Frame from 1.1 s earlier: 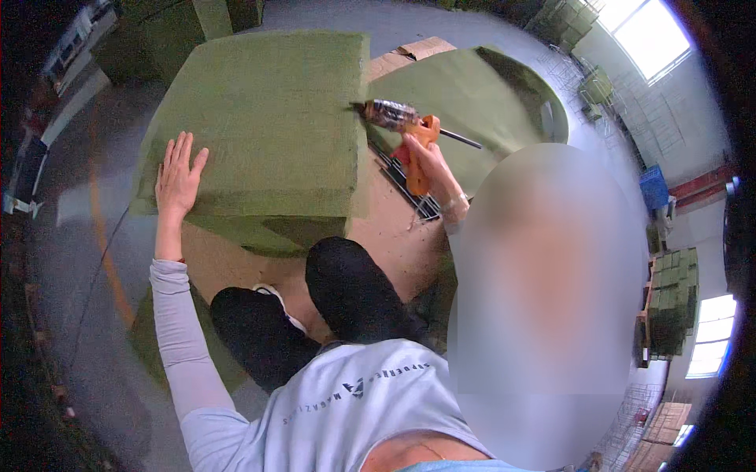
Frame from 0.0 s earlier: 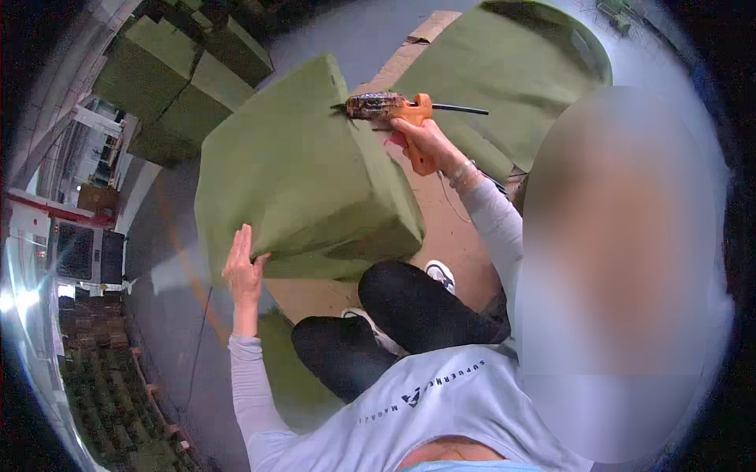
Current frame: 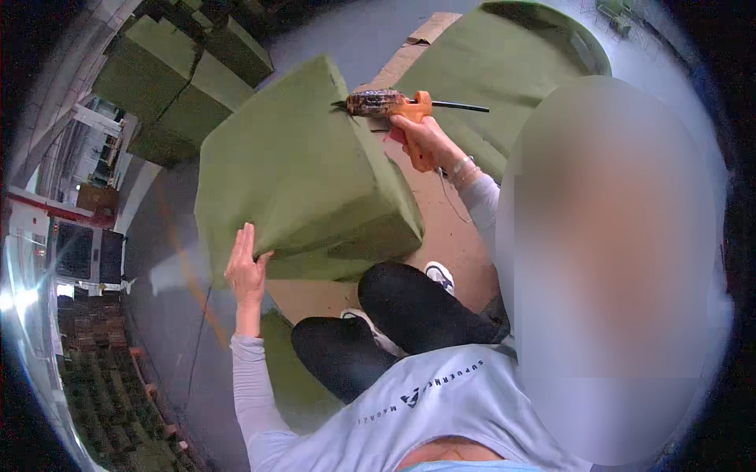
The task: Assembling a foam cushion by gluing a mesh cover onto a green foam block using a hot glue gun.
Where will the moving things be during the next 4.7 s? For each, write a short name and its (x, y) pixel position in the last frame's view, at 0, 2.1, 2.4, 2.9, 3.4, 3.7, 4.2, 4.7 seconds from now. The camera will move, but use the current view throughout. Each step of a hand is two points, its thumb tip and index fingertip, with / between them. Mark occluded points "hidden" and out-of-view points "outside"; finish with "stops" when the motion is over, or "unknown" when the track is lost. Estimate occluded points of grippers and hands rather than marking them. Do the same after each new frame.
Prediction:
orange hot glue gun: (399, 111) (584, 226) stops
green mesh cover sheet: (283, 165) (271, 176) (268, 169) (279, 164) (281, 172) (293, 168) (282, 179) (281, 168)
left hand: (272, 252)/(248, 226) (395, 197)/(352, 149) (380, 208)/(337, 162) (272, 203)/(240, 186) (219, 234)/(203, 236) unknown
right hand: (395, 119)/(397, 124) (511, 154)/(518, 129) (349, 161)/(366, 121) (328, 129)/(350, 99) (319, 112)/(342, 84) (320, 89)/(339, 64) (300, 86)/(317, 62) (411, 141)/(407, 134)

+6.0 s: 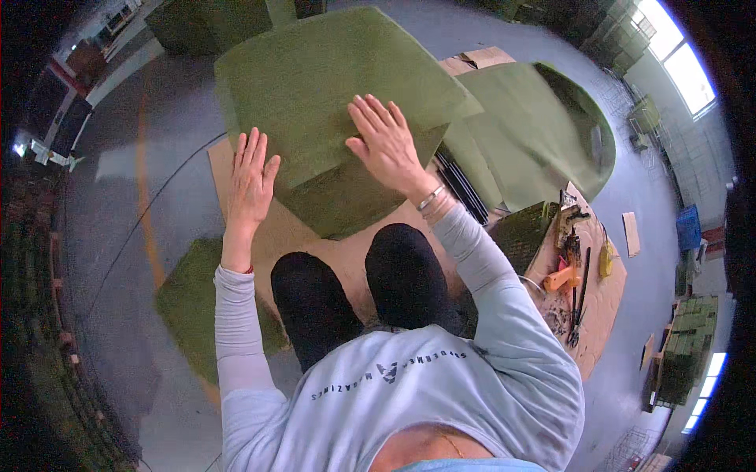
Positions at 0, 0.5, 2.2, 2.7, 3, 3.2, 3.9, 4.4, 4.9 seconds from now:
green mesh cover sheet: (331, 88) (324, 92) (326, 89) (341, 82) (327, 86) (329, 83) (336, 79) (312, 83) (325, 70)
left hand: (281, 158)/(262, 134) (244, 134)/(236, 122) (230, 94)/(224, 89) (271, 151)/(251, 120) (247, 127)/(208, 109) (236, 110)/(225, 112) (224, 106)/(226, 110) stops
right hand: (355, 141)/(358, 104) (565, 242)/(573, 239) (560, 313)/(561, 309) (562, 272)/(556, 279) (496, 166)/(515, 143) (366, 90)/(374, 62) (226, 87)/(235, 68) (313, 13)/(328, 7) (226, 85)/(231, 67)

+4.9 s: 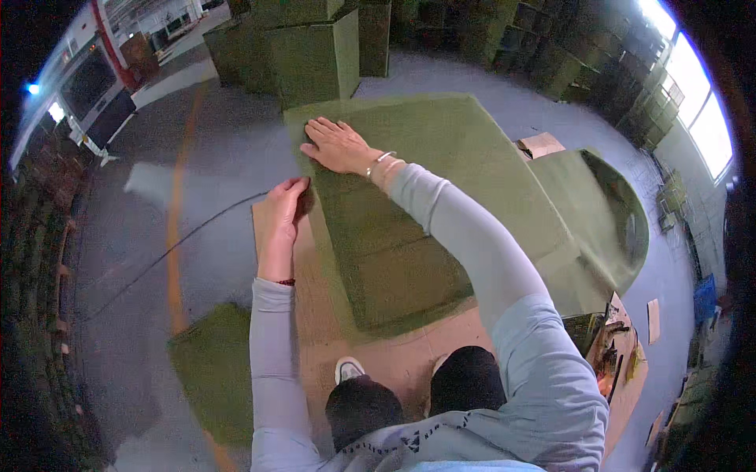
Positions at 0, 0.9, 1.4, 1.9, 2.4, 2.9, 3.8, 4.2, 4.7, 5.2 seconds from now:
orange hot glue gun: (607, 372) (607, 372) (607, 372) (595, 367) (606, 359) (568, 348) (554, 342) (544, 332) (502, 343) (487, 350)
green mesh cover sheet: (425, 165) (440, 199) (427, 187) (450, 200) (462, 220) (460, 216) (465, 219) (490, 222) (473, 233) (464, 237)
left hand: (301, 177)/(302, 177) (343, 200)/(315, 173) (344, 219)/(323, 189) (361, 247)/(343, 210) (371, 304)/(376, 272) (333, 310)/(361, 284) (370, 311)/(380, 292) (391, 300)/(385, 288) (395, 295)/(381, 287) (396, 293)/(378, 290)
right hand: (305, 151)/(311, 127) (377, 308)/(394, 250) (488, 341)/(519, 311) (590, 373)/(586, 379) (602, 362)/(600, 357) (581, 346)/(568, 334) (546, 345)/(542, 332) (529, 334)/(527, 323) (484, 355)/(481, 347) (469, 363)/(466, 350)

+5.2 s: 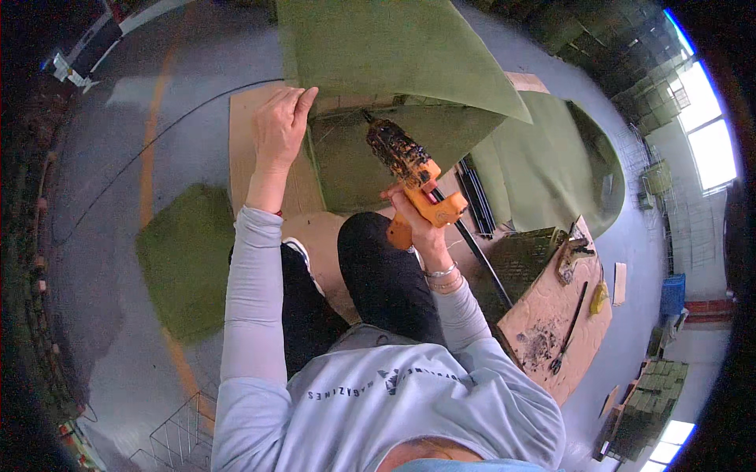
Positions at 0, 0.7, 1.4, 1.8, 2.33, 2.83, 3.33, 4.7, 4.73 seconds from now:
orange hot glue gun: (412, 177) (368, 179) (379, 182) (391, 181) (407, 180) (423, 179) (435, 179) (478, 180) (479, 180)
right hand: (394, 198)/(394, 188) (350, 211)/(357, 201) (360, 208)/(363, 198) (369, 206)/(372, 198) (385, 204)/(386, 194) (398, 199)/(403, 189) (410, 197)/(415, 186) (452, 186)/(455, 182) (453, 186)/(455, 183)

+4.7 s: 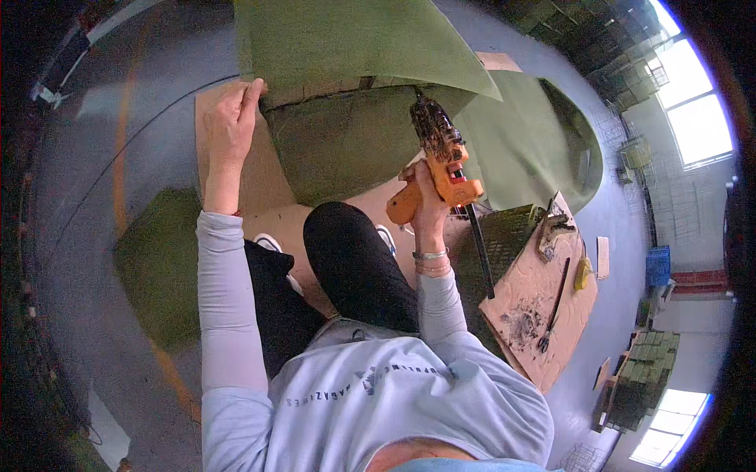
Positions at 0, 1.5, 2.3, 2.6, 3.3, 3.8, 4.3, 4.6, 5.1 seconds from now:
orange hot glue gun: (443, 159) (415, 161) (366, 168) (384, 162) (355, 166) (348, 172) (360, 166) (356, 167) (363, 163)
green mesh cover sheet: (348, 39) (349, 38) (348, 41) (345, 39) (349, 38) (346, 36) (300, 36) (293, 32) (294, 28)
left hand: (259, 84)/(260, 86) (260, 82)/(261, 87) (262, 82)/(258, 91) (263, 81)/(257, 91) (264, 81)/(258, 91) (275, 86)/(274, 88) (233, 95)/(234, 102) (222, 99)/(226, 105) (217, 99)/(221, 103)
right hand: (420, 168)/(423, 164) (387, 178)/(398, 164) (343, 191)/(347, 184) (359, 185)/(364, 177) (332, 193)/(335, 183) (325, 194)/(331, 185) (338, 186)/(341, 179) stops

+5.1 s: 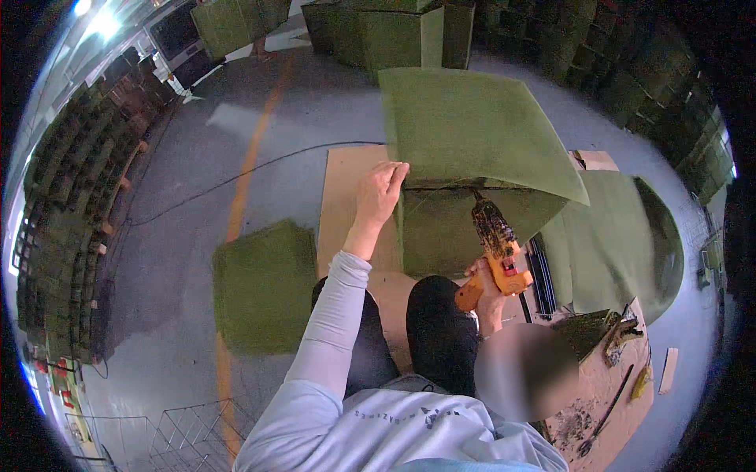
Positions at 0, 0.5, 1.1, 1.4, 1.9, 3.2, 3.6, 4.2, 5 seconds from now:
orange hot glue gun: (499, 250) (496, 251) (504, 251) (509, 251) (520, 252) (543, 246) (552, 247) (575, 245) (606, 232)
green mesh cover sheet: (472, 130) (471, 129) (469, 122) (468, 119) (474, 122) (479, 123) (480, 125) (471, 131) (484, 164)
left hand: (406, 167)/(403, 169) (399, 166)/(397, 167) (394, 159)/(391, 164) (393, 156)/(390, 162) (390, 155)/(390, 161) (390, 149)/(388, 154) (392, 150)/(390, 155) (397, 143)/(391, 149) (402, 133)/(387, 148)
right hand: (477, 265)/(482, 257) (479, 264)/(484, 255) (486, 261)/(490, 253) (491, 262)/(494, 256) (501, 260)/(505, 253) (524, 253)/(528, 247) (533, 254)/(538, 248) (559, 248)/(561, 245) (592, 237)/(595, 235)

